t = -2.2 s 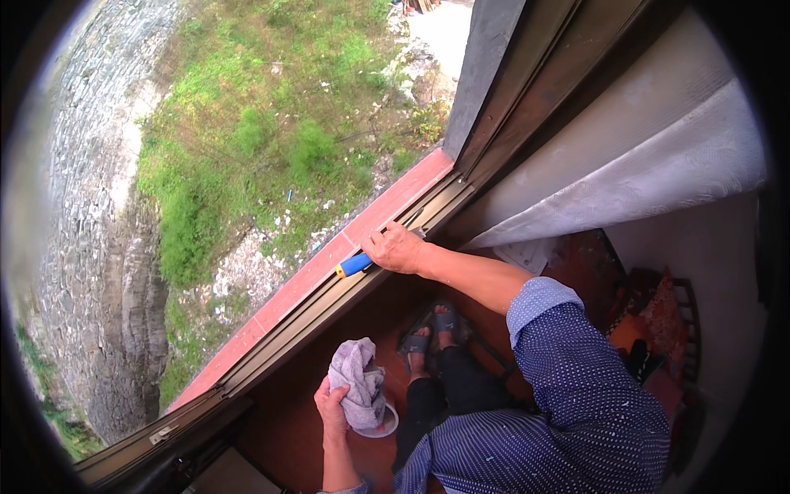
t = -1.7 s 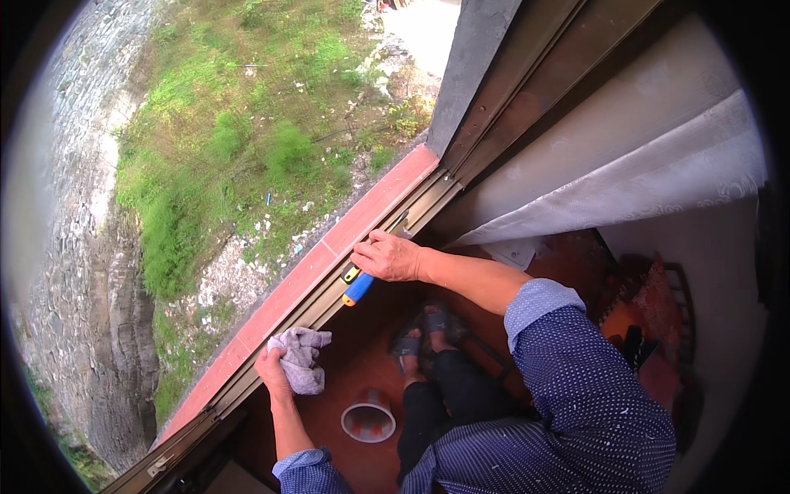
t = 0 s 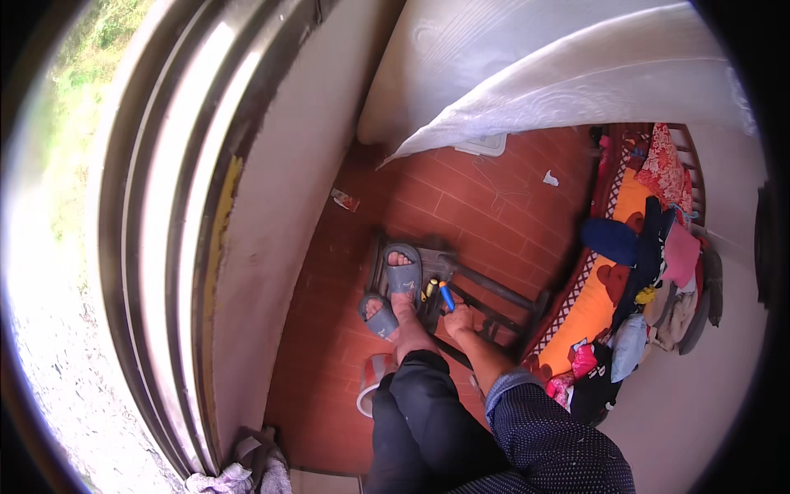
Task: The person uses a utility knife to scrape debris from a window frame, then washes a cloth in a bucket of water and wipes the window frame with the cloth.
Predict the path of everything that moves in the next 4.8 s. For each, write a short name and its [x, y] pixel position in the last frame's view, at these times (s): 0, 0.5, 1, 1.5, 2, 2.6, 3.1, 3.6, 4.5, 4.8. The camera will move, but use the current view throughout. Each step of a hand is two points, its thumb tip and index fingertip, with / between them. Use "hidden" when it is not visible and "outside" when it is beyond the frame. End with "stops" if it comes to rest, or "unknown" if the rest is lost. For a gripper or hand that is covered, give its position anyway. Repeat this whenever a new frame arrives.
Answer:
gray-purple cloth: [241, 479] [248, 469] [250, 431] [273, 395] [315, 449] [327, 423] [339, 474] [339, 475] hidden hidden
blue-handled scraper with orange tip: [449, 301] [458, 302] [393, 309] [322, 441] [357, 458] hidden hidden hidden hidden [28, 214]
left hand: [209, 479]/[220, 458] [206, 472]/[216, 443] [220, 433]/[226, 434] [245, 398]/[246, 388] [292, 453]/[298, 435] [298, 431]/[306, 413] [322, 483]/[332, 464] [326, 483]/[338, 466] [304, 453]/[321, 428] [279, 460]/[292, 431]
right hand: [448, 308]/[450, 311] [454, 306]/[459, 311] [383, 330]/[396, 331] [300, 481]/[309, 425] [373, 464]/[324, 444] unknown

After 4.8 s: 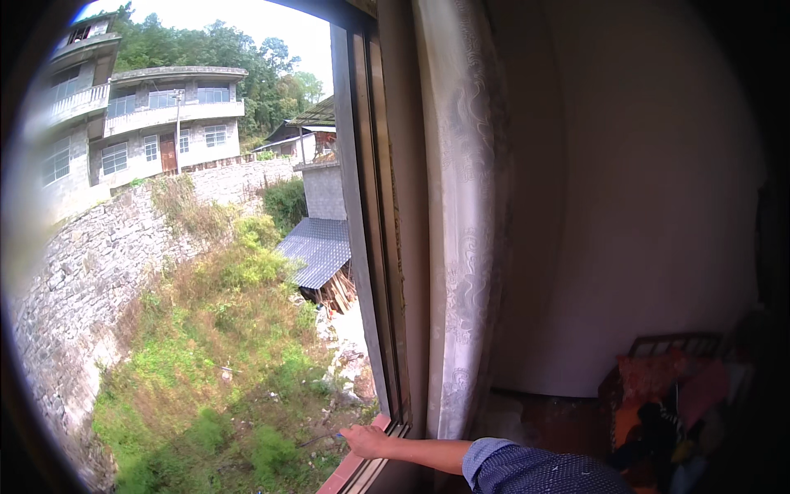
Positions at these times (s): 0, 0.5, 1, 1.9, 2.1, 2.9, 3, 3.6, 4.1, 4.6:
gray-purple cloth: hidden hidden hidden outside outside [371, 480] [369, 481] [396, 446] [408, 434] [397, 438]
blue-handled scraper with orange tip: [342, 436] [361, 412] [368, 450] outside [380, 486] [379, 461] [375, 459] [414, 413] [423, 403] [386, 457]
right hand: [351, 442]/[347, 434] [355, 418]/[368, 417] outside/[364, 488] outside outside [381, 475]/[384, 455] [379, 473]/[383, 457] [420, 422]/[418, 408] [428, 408]/[424, 392] [388, 457]/[379, 449]

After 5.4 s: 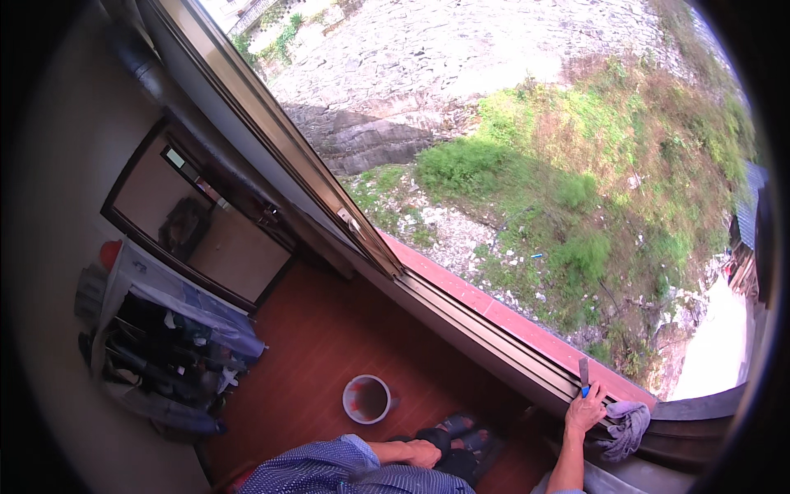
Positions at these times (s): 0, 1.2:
left hand: [430, 468]/[429, 465] [400, 160]/[408, 174]

